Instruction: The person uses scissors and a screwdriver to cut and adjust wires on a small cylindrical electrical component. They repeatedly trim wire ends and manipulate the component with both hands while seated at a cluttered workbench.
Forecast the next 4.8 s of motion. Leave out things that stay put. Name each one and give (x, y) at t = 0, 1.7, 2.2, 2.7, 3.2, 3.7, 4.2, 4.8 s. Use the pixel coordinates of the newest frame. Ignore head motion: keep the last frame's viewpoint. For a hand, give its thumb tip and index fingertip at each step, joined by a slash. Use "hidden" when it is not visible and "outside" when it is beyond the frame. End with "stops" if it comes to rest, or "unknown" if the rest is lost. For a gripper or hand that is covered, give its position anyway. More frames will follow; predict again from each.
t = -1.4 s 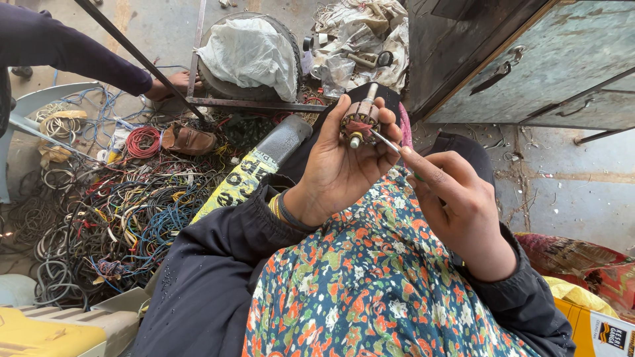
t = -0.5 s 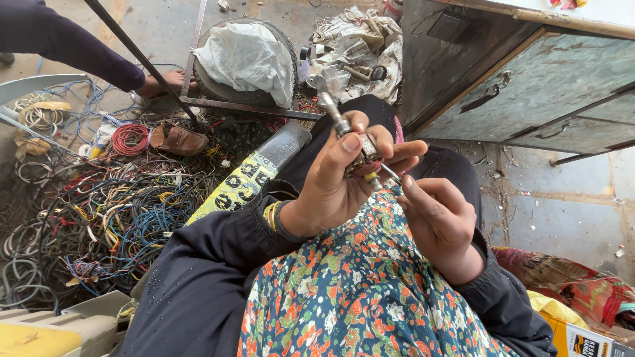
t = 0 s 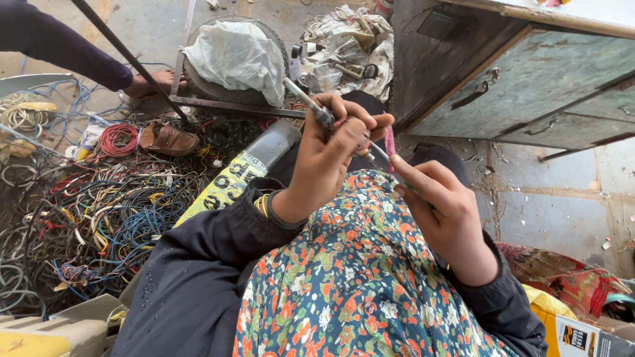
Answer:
motor armature with metal shaft: (339, 131) (314, 75) (321, 76) (330, 81) (335, 102) (351, 138) (342, 160) (342, 161)
orange-handled scissors: hidden hidden hidden (499, 11) (444, 98) (462, 205) (432, 219) (433, 215)
small bright green screwdriver: (389, 162) hidden hidden outside stops
left hand: (352, 125)/(341, 113) (286, 60)/(335, 62) (296, 61)/(331, 64) (311, 65)/(338, 71) (353, 115)/(330, 53) (333, 140)/(364, 112) (323, 144)/(352, 130) (343, 173)/(362, 139)

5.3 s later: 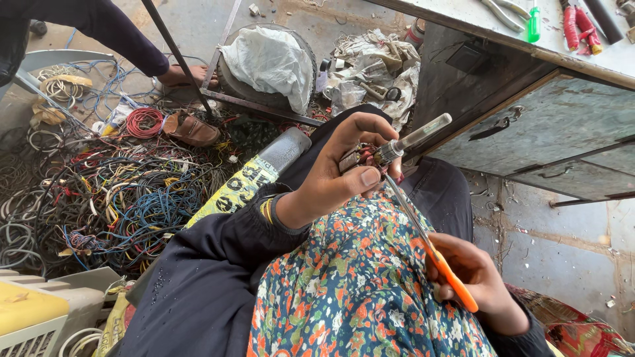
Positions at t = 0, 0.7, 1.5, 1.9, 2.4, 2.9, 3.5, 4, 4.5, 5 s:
motor armature with metal shaft: (371, 159) (367, 167) (381, 170) (386, 180) (386, 180) (387, 180) (383, 176) (386, 186) (381, 170) (387, 174)
orange-handled scissors: (430, 246) (433, 255) (438, 232) (446, 241) (446, 250) (436, 256) (437, 253) (436, 235) (433, 248) (428, 234)
left hand: (376, 172)/(392, 133) (386, 187)/(405, 138) (379, 171)/(410, 152) (402, 206)/(422, 160) (404, 208)/(426, 161) (392, 209)/(417, 174) (394, 207)/(416, 169) (399, 231)/(424, 181) (395, 206)/(413, 176) (403, 206)/(421, 170)
right hand: (439, 292)/(429, 237) (430, 295)/(427, 247) (424, 259)/(447, 220) (440, 289)/(440, 230) (450, 299)/(434, 239) (470, 307)/(422, 260) (444, 297)/(425, 246) (419, 264)/(441, 217) (432, 284)/(426, 239) (413, 271)/(427, 218)

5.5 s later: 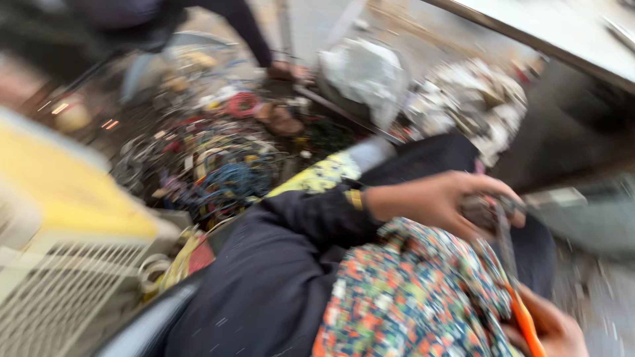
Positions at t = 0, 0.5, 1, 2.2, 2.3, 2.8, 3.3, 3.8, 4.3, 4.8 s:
motor armature with metal shaft: (486, 210) (441, 175) (445, 180) (438, 167) (438, 167) (388, 102) (392, 111) (375, 107) (332, 65) outside
orange-handled scissors: (512, 284) (483, 239) (482, 236) (480, 235) (483, 235) (518, 235) (597, 89) outside outside outside
left hand: (486, 246)/(519, 211) (448, 207)/(470, 175) (455, 216)/(480, 171) (452, 195)/(468, 167) (452, 193)/(467, 165) (411, 116)/(410, 95) (415, 115)/(411, 95) (397, 111)/(389, 94) (358, 76)/(350, 68) outside
right hand: (496, 307)/(507, 269) (468, 274)/(477, 230) (468, 272)/(495, 219) (480, 279)/(479, 230) (483, 281)/(480, 231) (520, 284)/(522, 221) (599, 125)/(626, 104) (602, 11)/outside outside (632, 95)/outside

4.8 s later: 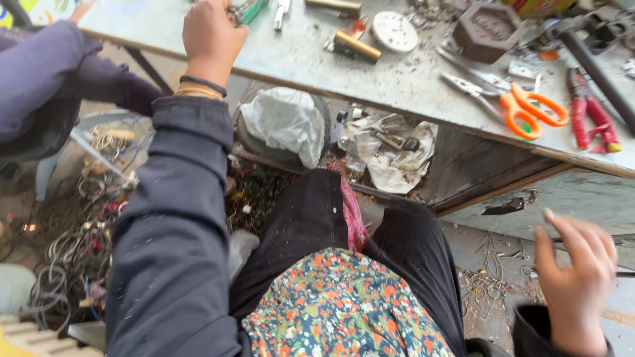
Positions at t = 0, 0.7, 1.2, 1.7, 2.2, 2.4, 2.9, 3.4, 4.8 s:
motor armature with metal shaft: (211, 118) outside (269, 222) (256, 290) (228, 257) (230, 262) (246, 307) (257, 328) (274, 349)
long screwdriver with yellow-wrapped shaft: (254, 9) outside (339, 204) (360, 292) (368, 311) (384, 327) outside outside outside
left hand: (238, 23)/(233, 14) (224, 5)/(214, 6) (286, 236)/(287, 224) (271, 294)/(272, 279) (237, 250)/(238, 241) (207, 248)/(244, 245) (225, 307)/(280, 280) outside/(297, 323) outside
right hand: (544, 236)/(552, 225) (596, 296)/(602, 286) (378, 288)/(399, 225) (393, 344)/(382, 320) outside/(383, 346) outside outside outside outside

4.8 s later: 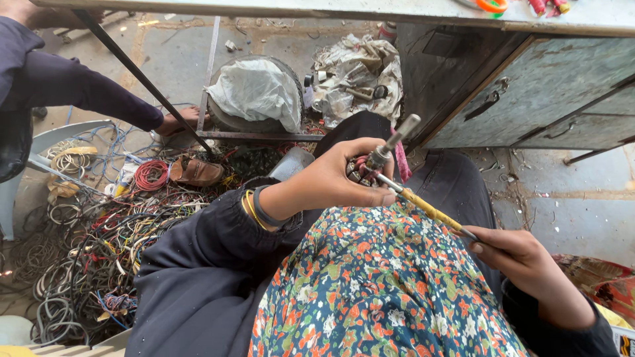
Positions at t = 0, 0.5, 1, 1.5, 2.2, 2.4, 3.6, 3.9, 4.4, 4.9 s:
motor armature with metal shaft: (368, 167) (370, 182) (363, 150) (364, 164) (369, 177) (354, 206) (362, 139) (370, 159) (372, 173) (372, 170)
long screwdriver with yellow-wrapped shaft: (446, 220) (435, 230) (435, 208) (442, 218) (452, 221) (443, 239) (419, 200) (447, 213) (461, 216) (449, 219)
left hand: (391, 204)/(387, 180) (372, 226)/(421, 188) (389, 178)/(381, 136) (380, 198)/(377, 178) (376, 216)/(385, 192) (342, 246)/(366, 228) (375, 163)/(372, 147) (383, 183)/(385, 168) (376, 191)/(395, 195) (389, 200)/(389, 184)
right hand: (473, 247)/(462, 227) (461, 253)/(442, 249) (462, 241)/(445, 229) (471, 247)/(458, 231) (483, 250)/(474, 225) (475, 259)/(464, 234) (446, 238)/(437, 227) (481, 246)/(473, 223) (494, 242)/(489, 215) (490, 256)/(475, 226)

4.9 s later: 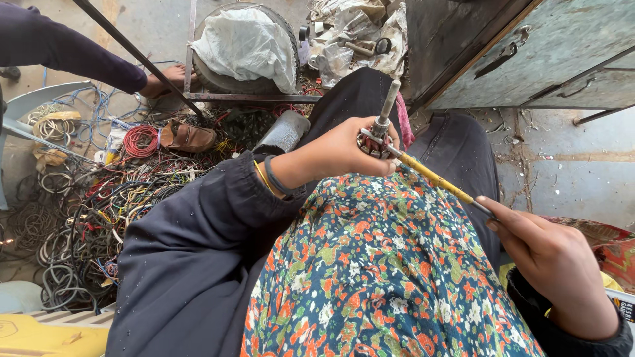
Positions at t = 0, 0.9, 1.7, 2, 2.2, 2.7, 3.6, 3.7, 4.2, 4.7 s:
motor armature with metal shaft: (375, 139) (332, 99) (340, 136) (324, 125) (329, 115) (315, 105) (360, 123) (369, 138) (393, 175) (395, 183)
long screwdriver with yellow-wrapped shaft: (456, 191) (511, 186) (468, 176) (465, 73) (435, 2) outside hidden hidden hidden hidden
left hand: (393, 171)/(393, 154) (357, 132)/(356, 114) (351, 172)/(365, 138) (338, 141)/(346, 127) (344, 126)/(350, 120) (329, 114)/(333, 113) (378, 153)/(381, 133) (388, 171)/(388, 148) (410, 212)/(411, 186) (411, 217)/(418, 190)
right hand: (497, 230)/(483, 198) (545, 229)/(541, 201) (509, 205)/(496, 177) (492, 124)/(482, 106) (473, 36)/(466, 29) outside (401, 109)/(396, 84) (402, 133)/(399, 107) (411, 176)/(421, 161) (413, 184)/(426, 170)

